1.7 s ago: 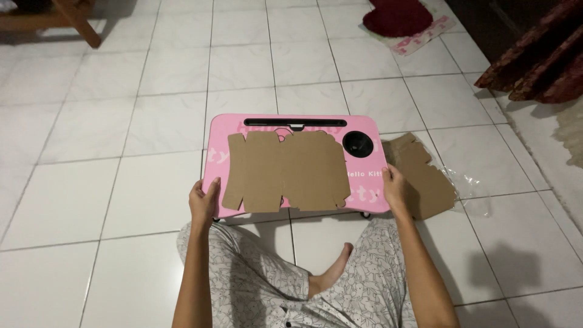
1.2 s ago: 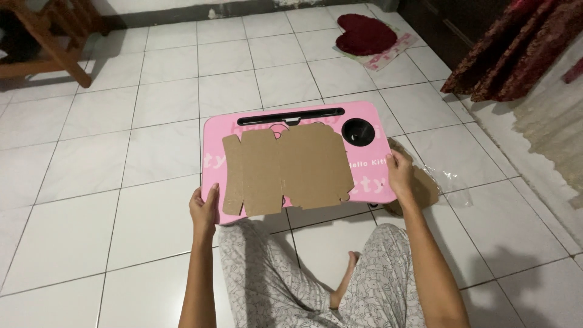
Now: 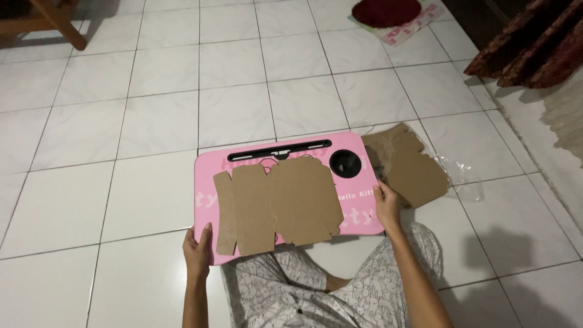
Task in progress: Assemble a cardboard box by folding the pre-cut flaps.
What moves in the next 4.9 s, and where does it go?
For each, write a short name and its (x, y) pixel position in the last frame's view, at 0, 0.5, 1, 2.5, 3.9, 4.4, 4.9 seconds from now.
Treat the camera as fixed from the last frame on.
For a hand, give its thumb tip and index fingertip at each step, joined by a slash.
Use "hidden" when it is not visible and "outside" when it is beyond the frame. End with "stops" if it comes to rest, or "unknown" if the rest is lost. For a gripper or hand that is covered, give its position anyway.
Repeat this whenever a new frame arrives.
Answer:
brown pre-cut cardboard box blank: (279, 204) (279, 204) (276, 198) (283, 178) (283, 174) (264, 170) (263, 163)
stack of flat cardboard blanks: hidden hidden (282, 201) (298, 192) (313, 182) stops
left hand: (208, 226)/(206, 225) (212, 218)/(206, 218) (243, 196)/(229, 192) (247, 202)/(234, 191) (271, 224)/(268, 201) (269, 190)/(265, 197) (270, 195)/(269, 198)
right hand: (375, 187)/(375, 179) (376, 181)/(376, 175) (332, 176)/(337, 165) (331, 132)/(329, 120) (293, 224)/(289, 212) (308, 193)/(296, 186) (303, 193)/(294, 189)

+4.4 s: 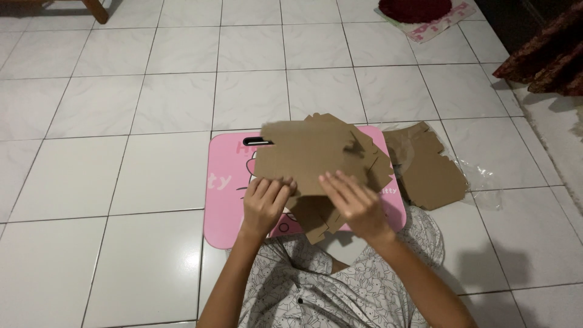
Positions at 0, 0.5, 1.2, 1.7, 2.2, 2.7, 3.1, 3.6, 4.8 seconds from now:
brown pre-cut cardboard box blank: (308, 159) (300, 153) (298, 153) (295, 153) (299, 152) (300, 152) (300, 151) (300, 160) (299, 165)
left hand: (294, 182)/(288, 189) (291, 187)/(290, 190) (281, 183)/(285, 182) (297, 202)/(303, 192) (292, 205)/(299, 191) (283, 207)/(287, 191) (296, 200)/(285, 178) (284, 219)/(283, 179) (279, 168)/(258, 162)
right hand: (332, 189)/(321, 180) (325, 189)/(315, 184) (320, 188)/(315, 178) (315, 189)/(313, 179) (314, 197)/(311, 196) (344, 195)/(336, 192) (338, 190)/(342, 166) (343, 195)/(347, 191) (332, 160)/(344, 145)

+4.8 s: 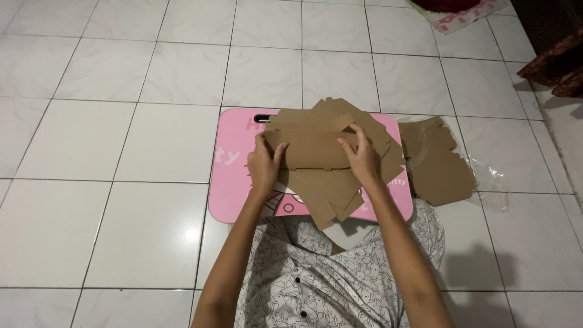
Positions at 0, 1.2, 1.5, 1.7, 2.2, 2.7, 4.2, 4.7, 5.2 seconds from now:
brown pre-cut cardboard box blank: (308, 142) (311, 143) (312, 143) (311, 144) (313, 144) (320, 143) (308, 138) stops
left hand: (287, 143)/(266, 136) (298, 177)/(306, 165) (298, 176)/(306, 164) (297, 178)/(304, 164) (282, 173)/(285, 163) (291, 171)/(280, 159) (292, 151)/(267, 134) (292, 153)/(283, 138) (301, 173)/(306, 160)
right hand: (341, 139)/(354, 126) (321, 172)/(313, 171) (327, 172)/(320, 168) (341, 171)/(332, 167) (356, 167)/(346, 163) (360, 163)/(366, 156) (337, 147)/(350, 130) (336, 150)/(353, 129) (316, 164)/(310, 166)

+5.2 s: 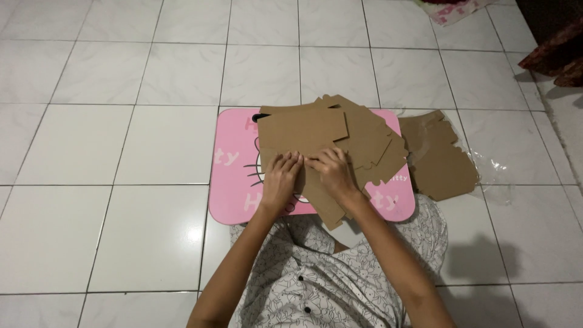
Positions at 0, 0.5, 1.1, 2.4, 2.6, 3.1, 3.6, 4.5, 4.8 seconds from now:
brown pre-cut cardboard box blank: (303, 134) (303, 135) (304, 138) (304, 130) (303, 128) (303, 129) (303, 126) (314, 126) (314, 132)
left hand: (298, 170)/(304, 157) (279, 172)/(289, 161) (277, 168)/(262, 162) (285, 143)/(258, 122) (284, 146)/(273, 130) (296, 163)/(301, 156) (279, 167)/(285, 159) (277, 146)/(269, 139) (272, 153)/(257, 154)
right hand: (313, 161)/(307, 164) (345, 160)/(336, 161) (339, 159)/(347, 152) (328, 140)/(351, 112) (326, 141)/(342, 115) (310, 155)/(307, 158) (346, 154)/(339, 156) (367, 136)/(372, 127) (354, 146)/(358, 135)

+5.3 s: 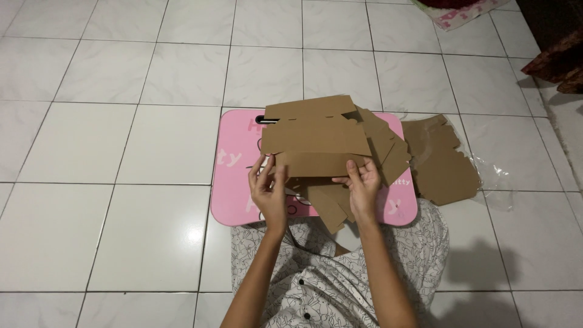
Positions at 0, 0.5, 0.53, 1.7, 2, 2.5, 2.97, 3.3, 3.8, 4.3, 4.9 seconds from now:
brown pre-cut cardboard box blank: (314, 138) (315, 139) (315, 139) (313, 140) (315, 141) (314, 143) (317, 144) (315, 153) (318, 144) (321, 138) (321, 140)
left hand: (282, 166)/(271, 156) (295, 166)/(290, 160) (295, 166)/(290, 161) (292, 167)/(292, 164) (292, 171)/(291, 168) (293, 174)/(292, 169) (286, 168)/(249, 147) (281, 156)/(267, 147) (274, 158)/(270, 141) (278, 151)/(249, 137) (298, 155)/(296, 146)
right hand: (352, 164)/(354, 158) (353, 163)/(356, 159) (353, 162)/(356, 158) (344, 165)/(344, 162) (343, 166)/(341, 165) (374, 163)/(361, 165) (359, 162)/(363, 148) (365, 171)/(364, 154) (357, 166)/(366, 149) (350, 165)/(362, 161) (351, 154)/(363, 132)

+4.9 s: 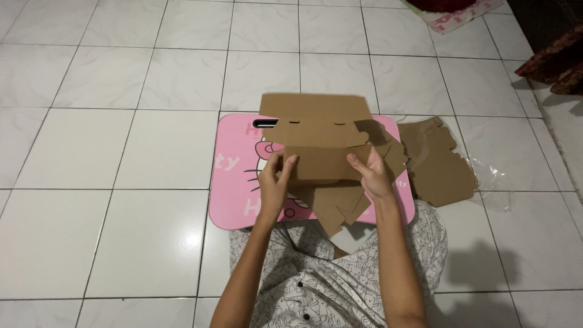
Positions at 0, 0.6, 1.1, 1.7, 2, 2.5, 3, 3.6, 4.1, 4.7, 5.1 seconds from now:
brown pre-cut cardboard box blank: (318, 142) (306, 145) (308, 147) (313, 149) (322, 144) (314, 142) (317, 132) (307, 128) (303, 127) (321, 131) (316, 133)
left hand: (295, 158)/(293, 149) (281, 156)/(285, 150) (286, 156)/(289, 152) (290, 157)/(292, 153) (306, 161)/(301, 154) (295, 158)/(292, 149) (284, 149)/(260, 131) (274, 145)/(281, 139) (271, 152)/(277, 144) (288, 155)/(295, 151) (284, 156)/(292, 152)
right hand: (348, 157)/(360, 134) (345, 155)/(358, 141) (333, 161)/(340, 154) (341, 150)/(338, 155) (350, 144)/(348, 148) (340, 162)/(341, 163) (339, 162)/(340, 165) (334, 161)/(338, 159) (353, 149)/(361, 132) (354, 147)/(348, 166) (344, 149)/(347, 156)

